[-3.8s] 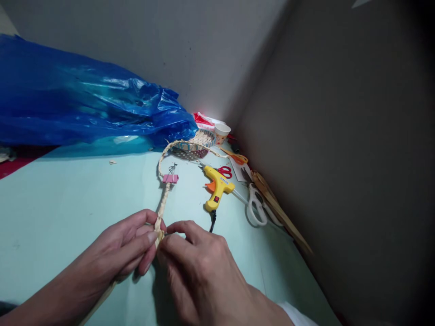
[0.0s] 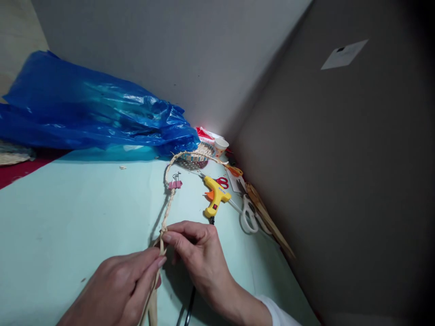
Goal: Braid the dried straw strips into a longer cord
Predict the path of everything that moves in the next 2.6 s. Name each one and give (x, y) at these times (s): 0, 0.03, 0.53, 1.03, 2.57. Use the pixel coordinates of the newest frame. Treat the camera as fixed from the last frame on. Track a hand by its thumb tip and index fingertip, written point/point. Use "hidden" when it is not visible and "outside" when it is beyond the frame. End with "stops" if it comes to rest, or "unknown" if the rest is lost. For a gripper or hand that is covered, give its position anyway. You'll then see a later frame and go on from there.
braided straw cord: (169, 205) (169, 205) (170, 205) (181, 204) hidden
wide dried corn husk: (267, 217) (267, 217) (267, 217) (267, 217) (247, 207)
thin dried husk strip: (153, 303) (152, 304) (167, 307) (153, 283) hidden
left hand: (164, 257)/(157, 287) (164, 257)/(157, 287) (170, 262)/(170, 274) (199, 235)/(184, 238) unknown
right hand: (159, 234)/(154, 248) (158, 233)/(154, 247) (156, 238)/(163, 243) (172, 234)/(178, 248) (241, 196)/(240, 199)

